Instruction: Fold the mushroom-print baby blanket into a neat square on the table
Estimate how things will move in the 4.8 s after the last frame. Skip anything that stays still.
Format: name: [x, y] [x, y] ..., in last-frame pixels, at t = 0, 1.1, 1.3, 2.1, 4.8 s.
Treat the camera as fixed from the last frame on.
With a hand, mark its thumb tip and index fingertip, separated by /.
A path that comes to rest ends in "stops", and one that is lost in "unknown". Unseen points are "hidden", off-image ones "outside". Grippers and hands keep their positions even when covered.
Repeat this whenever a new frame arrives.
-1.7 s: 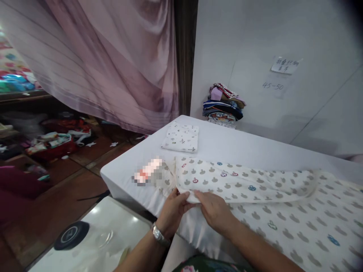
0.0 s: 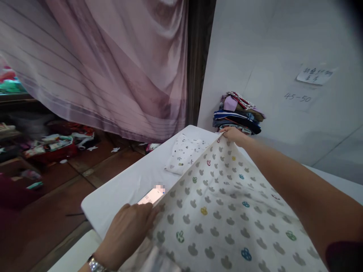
mushroom-print baby blanket: [238, 219] [228, 206] [227, 206] [218, 207] outside
left hand: [159, 210]/[150, 223] [150, 208]/[149, 216] [145, 209]/[143, 218] [153, 200]/[155, 206] [225, 183]/[222, 179]
right hand: [222, 134]/[218, 134] [219, 138]/[213, 136] [217, 139]/[211, 137] [210, 141]/[207, 136] unknown

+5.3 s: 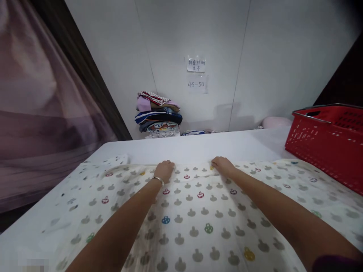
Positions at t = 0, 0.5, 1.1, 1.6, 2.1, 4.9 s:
mushroom-print baby blanket: [201, 215] [202, 214] [202, 213] [202, 212] [204, 213] [227, 202]
left hand: [173, 168]/[174, 169] [176, 165]/[174, 166] [177, 163]/[177, 161] [176, 165]/[176, 162] [179, 160]/[176, 162] [181, 156]/[178, 160]
right hand: [214, 165]/[212, 165] [212, 164]/[212, 165] [212, 161]/[213, 162] [216, 166]/[215, 163] [221, 164]/[224, 165] [305, 171]/[298, 171]

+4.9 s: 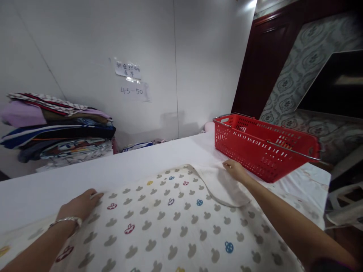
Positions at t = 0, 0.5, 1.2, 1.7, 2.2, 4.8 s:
mushroom-print baby blanket: [167, 230] [163, 229] [163, 224] [162, 227] [163, 228] [166, 218]
right hand: [225, 168]/[223, 169] [224, 149]/[224, 148] [216, 151]/[214, 150] [201, 159]/[198, 158] [199, 160]/[198, 159] unknown

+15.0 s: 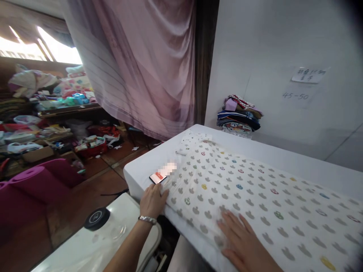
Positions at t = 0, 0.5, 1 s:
mushroom-print baby blanket: [261, 210] [271, 214] [271, 205]
left hand: [166, 190]/[162, 188] [161, 185]/[158, 179] [204, 149]/[204, 146]
right hand: [227, 251]/[217, 225] [193, 241]/[188, 214] [214, 201]/[210, 186]

